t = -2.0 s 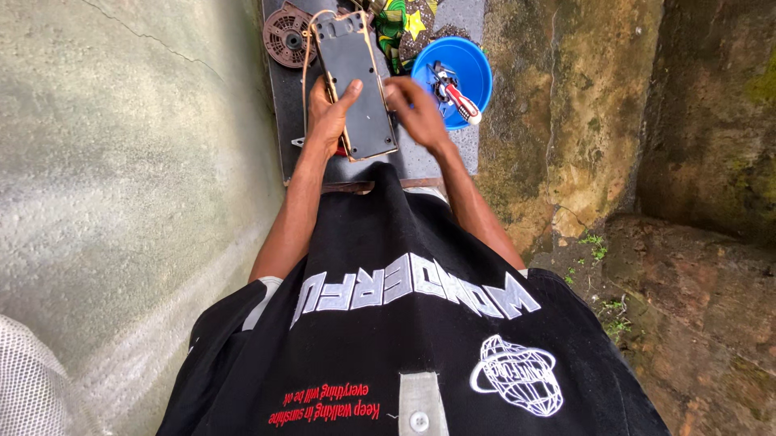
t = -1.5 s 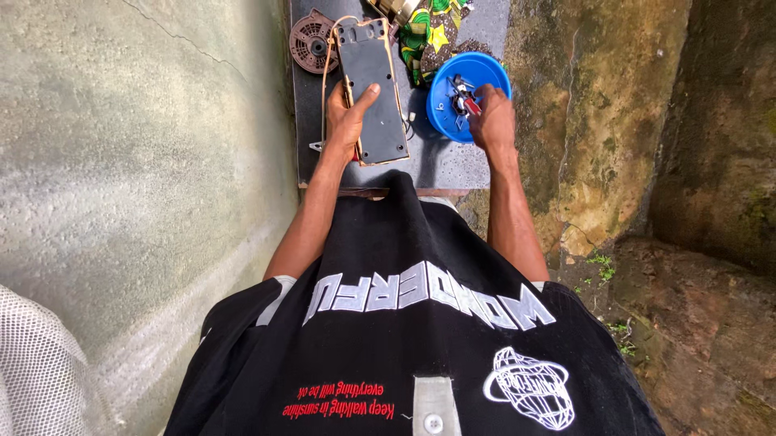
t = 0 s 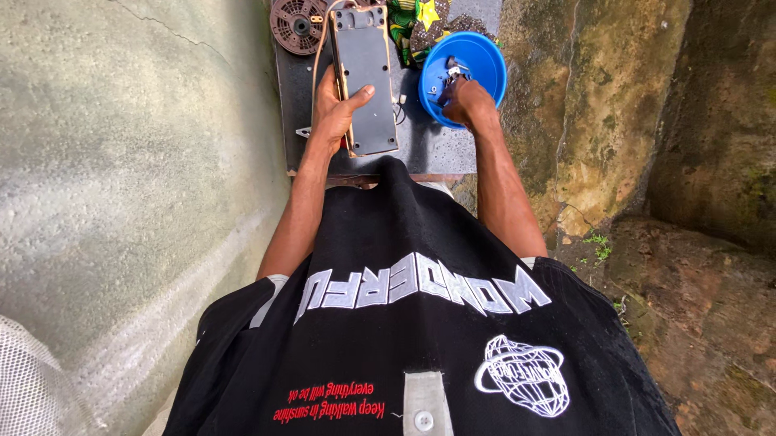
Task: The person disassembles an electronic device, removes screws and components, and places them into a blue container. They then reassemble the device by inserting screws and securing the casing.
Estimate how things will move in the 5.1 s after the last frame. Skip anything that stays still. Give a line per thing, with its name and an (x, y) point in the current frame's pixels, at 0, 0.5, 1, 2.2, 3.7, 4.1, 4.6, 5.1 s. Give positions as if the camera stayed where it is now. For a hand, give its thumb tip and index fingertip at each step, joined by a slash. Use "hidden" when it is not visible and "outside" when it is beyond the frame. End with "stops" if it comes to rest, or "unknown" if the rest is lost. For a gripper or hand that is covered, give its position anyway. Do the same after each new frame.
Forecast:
screwdriver with flag-patterned handle: (471, 106) (478, 97) (486, 86) (472, 95) (474, 103) (458, 107) stops
left hand: (372, 92)/(356, 64) (370, 92)/(355, 65) (371, 93)/(354, 65) (365, 83)/(355, 66) stops
right hand: (448, 111)/(450, 98) (448, 94)/(456, 83) (461, 84)/(461, 78) (476, 99)/(467, 82) (468, 114)/(468, 95) (452, 111)/(453, 95) (471, 92)/(478, 89) (466, 102)/(474, 91)

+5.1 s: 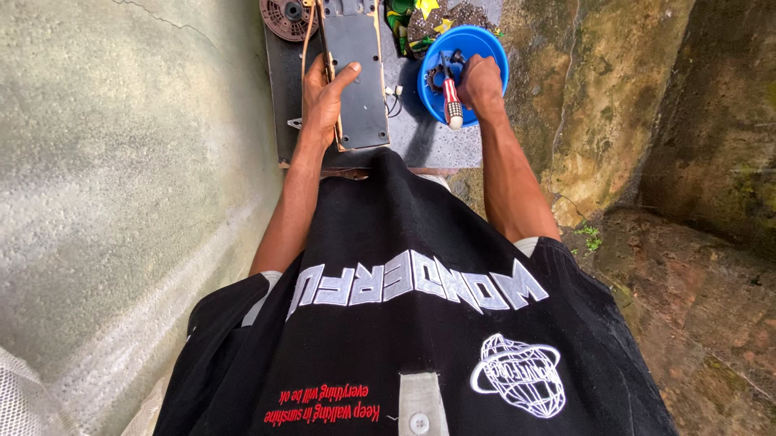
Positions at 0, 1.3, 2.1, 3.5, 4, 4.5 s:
small metal keyhole bracket: hidden outside (354, 0) stops
left hand: (356, 68)/(348, 53) (358, 59)/(351, 47) (361, 62)/(354, 53) (337, 19)/(345, 59) stops
right hand: (463, 90)/(471, 78) outside outside (355, 1)/outside (352, 12)/outside (355, 11)/outside

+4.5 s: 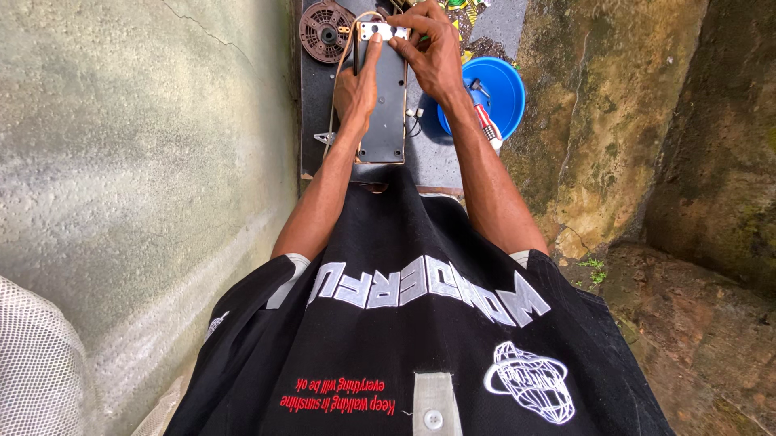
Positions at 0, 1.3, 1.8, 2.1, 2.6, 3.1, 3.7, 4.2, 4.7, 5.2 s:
small metal keyhole bracket: (386, 31) (402, 19) (415, 15) (421, 31) (396, 25) (385, 27) (384, 27) (397, 19) (414, 16) (417, 21)
right hand: (390, 41)/(390, 20) (405, 26)/(411, 16) (417, 26)/(422, 18) (393, 41)/(408, 12) (409, 19)/(410, 10) (401, 19)/(400, 15) (406, 20)/(403, 17) (408, 25)/(407, 17) (421, 25)/(420, 15) (420, 21)/(420, 19)

